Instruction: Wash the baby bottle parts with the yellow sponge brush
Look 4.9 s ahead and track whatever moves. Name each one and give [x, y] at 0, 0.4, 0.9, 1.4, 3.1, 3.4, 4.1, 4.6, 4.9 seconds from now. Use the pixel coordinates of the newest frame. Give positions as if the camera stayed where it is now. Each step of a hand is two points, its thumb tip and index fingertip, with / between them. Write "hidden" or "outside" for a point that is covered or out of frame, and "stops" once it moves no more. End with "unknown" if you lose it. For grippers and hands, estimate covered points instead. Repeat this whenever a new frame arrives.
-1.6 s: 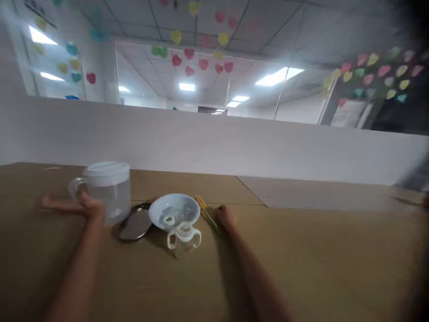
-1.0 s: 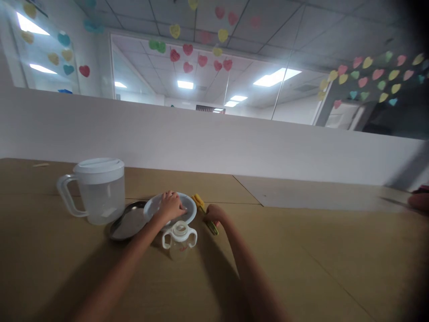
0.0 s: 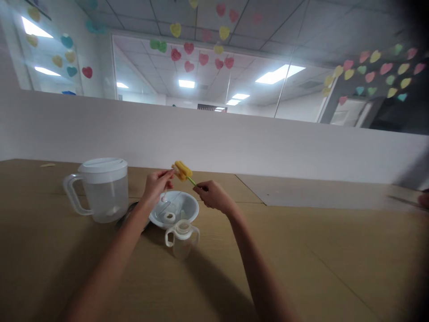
yellow sponge brush with green handle: [192, 181] [190, 177] [192, 182] [190, 185] [198, 194] [200, 191] [186, 175] [185, 176] [184, 180]
bottle straw with disc and weighted tip: [175, 194] [166, 184] [168, 181] [171, 181] [131, 221] stops
clear bottle cap: [172, 207] [172, 207] [172, 207] [172, 207] hidden [174, 189] [154, 162] [162, 165] [161, 175]
right hand: [197, 189]/[199, 198] [195, 186]/[195, 193] [196, 189]/[195, 193] [195, 193]/[193, 197] [205, 200]/[206, 206] [206, 197]/[206, 203] [196, 184]/[195, 185] [193, 184]/[193, 188] [189, 186]/[190, 188]

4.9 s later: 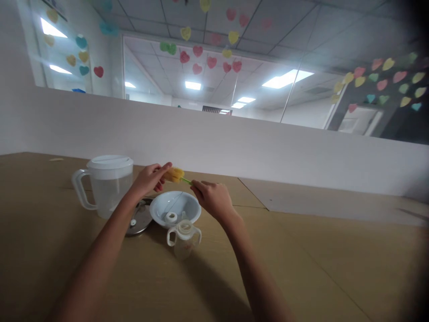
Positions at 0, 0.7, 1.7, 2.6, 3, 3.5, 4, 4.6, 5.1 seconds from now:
yellow sponge brush with green handle: [187, 181] [193, 175] [194, 176] [194, 178] [196, 179] [199, 175] stops
clear bottle cap: [167, 174] [144, 198] hidden hidden hidden hidden hidden hidden hidden
clear silicone nipple: [183, 216] [183, 216] [183, 216] [165, 167] [174, 168] [172, 180] hidden hidden hidden
white bottle collar ring: [171, 217] [171, 217] [171, 217] [171, 217] [171, 217] [171, 217] [171, 217] [171, 217] [176, 199]
left hand: [171, 164]/[167, 173] [142, 203]/[148, 194] unknown
right hand: [192, 187]/[193, 189] [198, 182]/[198, 186] [199, 184]/[199, 188] [199, 185]/[199, 192] [201, 185]/[201, 190] [203, 183]/[202, 187] [201, 184]/[200, 187] [203, 183]/[202, 186] [205, 184]/[204, 187]

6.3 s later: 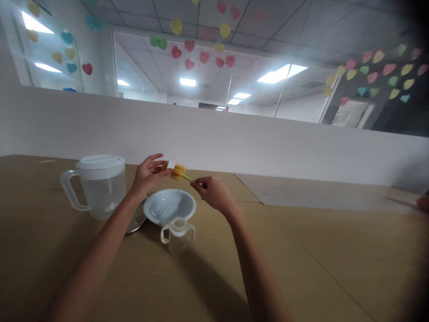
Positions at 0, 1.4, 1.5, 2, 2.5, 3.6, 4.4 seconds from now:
yellow sponge brush with green handle: [188, 179] [193, 177] [192, 177] [196, 177] [197, 173] [181, 185] [182, 191]
clear baby bottle with white handles: [178, 236] [178, 236] [178, 236] [179, 236] [183, 205] [174, 183] [170, 187]
white bottle collar ring: [171, 166] [137, 215] stops
left hand: [173, 170]/[164, 155] [142, 215]/[143, 210] [142, 216]/[143, 211] [171, 241]/[186, 214] [178, 212]/[185, 192] [172, 189]/[181, 177] [167, 191]/[176, 181]
right hand: [192, 183]/[191, 189] [196, 181]/[197, 186] [196, 182]/[197, 186] [199, 181]/[200, 185] [199, 178]/[197, 185] [189, 193]/[183, 186] [189, 193]/[190, 195]

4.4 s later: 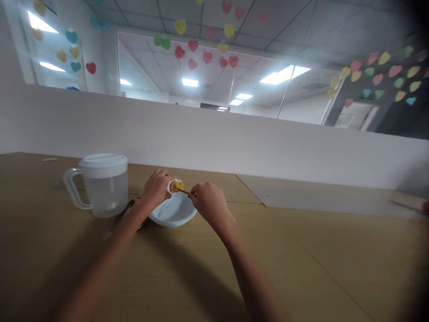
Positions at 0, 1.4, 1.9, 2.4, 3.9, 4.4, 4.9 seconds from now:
yellow sponge brush with green handle: [184, 191] [207, 201] [206, 219] stops
clear baby bottle with white handles: [172, 187] [174, 183] [185, 234] stops
bottle straw with disc and weighted tip: [130, 219] [130, 219] [130, 219] [130, 219] [130, 219] [130, 219] [140, 181]
left hand: [169, 191]/[178, 181] [181, 186]/[177, 168] [187, 244]/[195, 224] [182, 242]/[196, 219] [137, 202]/[136, 203] [138, 201]/[138, 203] [139, 184]/[138, 183]
right hand: [191, 193]/[192, 195] [213, 203]/[213, 206] [208, 223]/[209, 225] [206, 225]/[209, 224] [200, 180]/[197, 186] [195, 188]/[193, 191] [194, 183]/[193, 187]

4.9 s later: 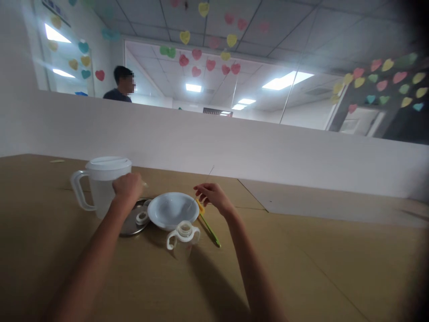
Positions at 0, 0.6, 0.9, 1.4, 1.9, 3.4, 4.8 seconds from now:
bottle straw with disc and weighted tip: [143, 184] [179, 188] [184, 187] [181, 187] [182, 186] [184, 191] [186, 193]
thin wire straw brush: [208, 179] [214, 171] [207, 173] [202, 177] [200, 178] [193, 182] [190, 184]
left hand: [142, 187]/[141, 186] [181, 188]/[182, 187] [182, 188]/[184, 189] [181, 186]/[183, 186] [183, 185]/[186, 185] [186, 192]/[188, 191] [187, 191]/[189, 193]
right hand: [196, 188]/[195, 192] [203, 172]/[199, 170] [199, 174]/[194, 173] [193, 178]/[189, 175] [192, 179]/[187, 178] [192, 179]/[188, 179] [190, 179]/[184, 177]

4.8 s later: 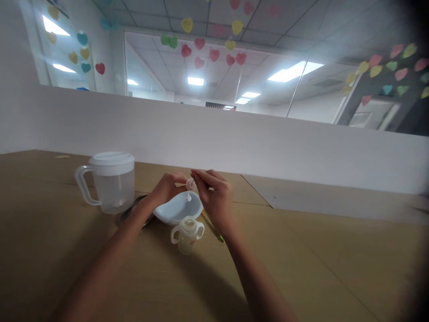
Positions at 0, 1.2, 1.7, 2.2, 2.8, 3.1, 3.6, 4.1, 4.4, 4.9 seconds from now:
bottle straw with disc and weighted tip: [190, 189] [172, 198] [177, 199] [183, 199] [190, 196] [192, 198] [188, 225] stops
white bottle collar ring: hidden hidden [146, 213] [146, 213] [146, 213] [146, 213] [146, 213] [146, 213] [141, 210] [184, 189]
thin wire straw brush: [195, 179] [207, 182] [208, 182] [209, 189] hidden hidden hidden hidden hidden hidden
left hand: [191, 186]/[193, 189] [174, 194]/[176, 196] [176, 213]/[180, 215] [185, 197]/[185, 199] [193, 191]/[197, 191] [195, 196]/[198, 198] [176, 203]/[181, 202] [148, 211]/[150, 208] [140, 207]/[142, 204] [184, 185]/[182, 188]
right hand: [195, 174]/[188, 172] [215, 170]/[213, 170] [215, 172]/[213, 173] [213, 183]/[213, 183] [203, 189]/[201, 190] [203, 170]/[196, 177] [184, 211]/[189, 203] [183, 228]/[188, 211] [186, 221]/[190, 204] [173, 201]/[178, 188]

